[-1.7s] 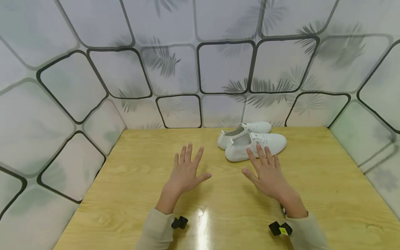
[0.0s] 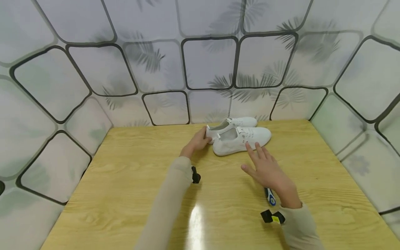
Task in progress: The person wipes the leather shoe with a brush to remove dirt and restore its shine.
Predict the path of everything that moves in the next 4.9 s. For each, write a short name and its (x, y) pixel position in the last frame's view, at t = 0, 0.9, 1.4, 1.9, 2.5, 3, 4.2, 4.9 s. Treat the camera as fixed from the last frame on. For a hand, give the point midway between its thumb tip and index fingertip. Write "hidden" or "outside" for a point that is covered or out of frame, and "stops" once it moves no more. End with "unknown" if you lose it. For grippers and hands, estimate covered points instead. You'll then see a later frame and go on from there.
white leather shoe: (230, 125) (208, 135) (202, 138) (187, 143) (167, 156) (167, 166) (207, 174) (215, 171)
blue and white shoe brush: (269, 194) (269, 194) (269, 194) (269, 194) (269, 194) (269, 194) (269, 194) (259, 183)
left hand: (211, 133) (189, 141) (186, 147) (170, 156) (149, 169) (145, 175) (182, 175) (189, 174)
right hand: (245, 154) (240, 164) (240, 164) (244, 163) (250, 160) (252, 160) (265, 165) (266, 182)

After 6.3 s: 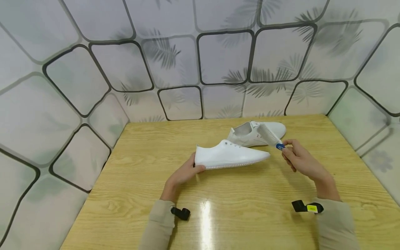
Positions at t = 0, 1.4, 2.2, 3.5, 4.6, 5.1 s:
blue and white shoe brush: (277, 143) (214, 163) (220, 159) (219, 163) (220, 160) (219, 164)
right hand: (281, 147) (218, 163) stops

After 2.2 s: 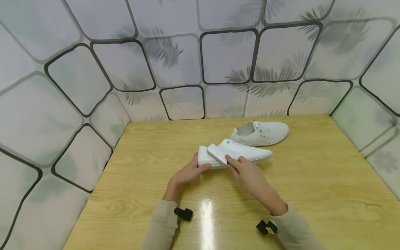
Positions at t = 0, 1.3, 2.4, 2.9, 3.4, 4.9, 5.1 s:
blue and white shoe brush: (224, 160) (222, 164) (223, 161) (222, 165) (227, 165) (232, 166) (229, 162)

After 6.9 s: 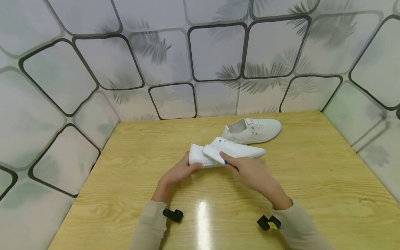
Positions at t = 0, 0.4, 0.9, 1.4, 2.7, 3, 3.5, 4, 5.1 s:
white leather shoe: (228, 149) (228, 147) (229, 147) (229, 147) (220, 153) (223, 152) stops
blue and white shoe brush: (223, 160) (226, 158) (229, 159) (231, 158) (245, 149) (257, 147) (254, 150) (258, 148) (259, 149)
right hand: (225, 159) (227, 158) (230, 158) (233, 158) (251, 149) (258, 146) (255, 148) (257, 147) (260, 147)

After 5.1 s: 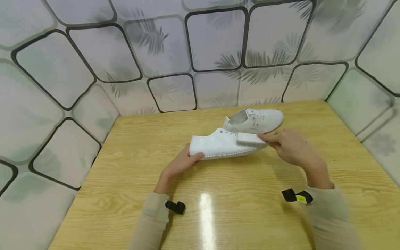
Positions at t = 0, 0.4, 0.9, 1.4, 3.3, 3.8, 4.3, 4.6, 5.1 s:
white leather shoe: (226, 144) (227, 144) (228, 146) (228, 147) (224, 155) stops
blue and white shoe brush: (260, 141) (269, 140) (273, 143) (274, 145) (268, 158) (268, 159) (268, 161) (268, 162) (271, 161)
left hand: (201, 149) (200, 150) (201, 151) (202, 152) (203, 159) stops
right hand: (261, 139) (269, 138) (271, 143) (272, 144) (260, 154) unknown

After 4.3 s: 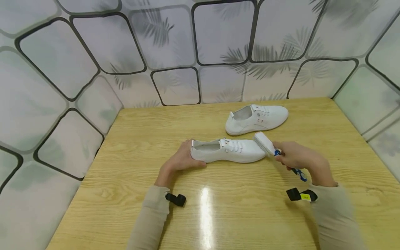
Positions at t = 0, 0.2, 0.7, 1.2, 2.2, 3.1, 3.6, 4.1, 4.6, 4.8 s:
blue and white shoe brush: (272, 158) (272, 159) (276, 159) (281, 154) (279, 157) (281, 149) (272, 150) (277, 151) (278, 148) (271, 147)

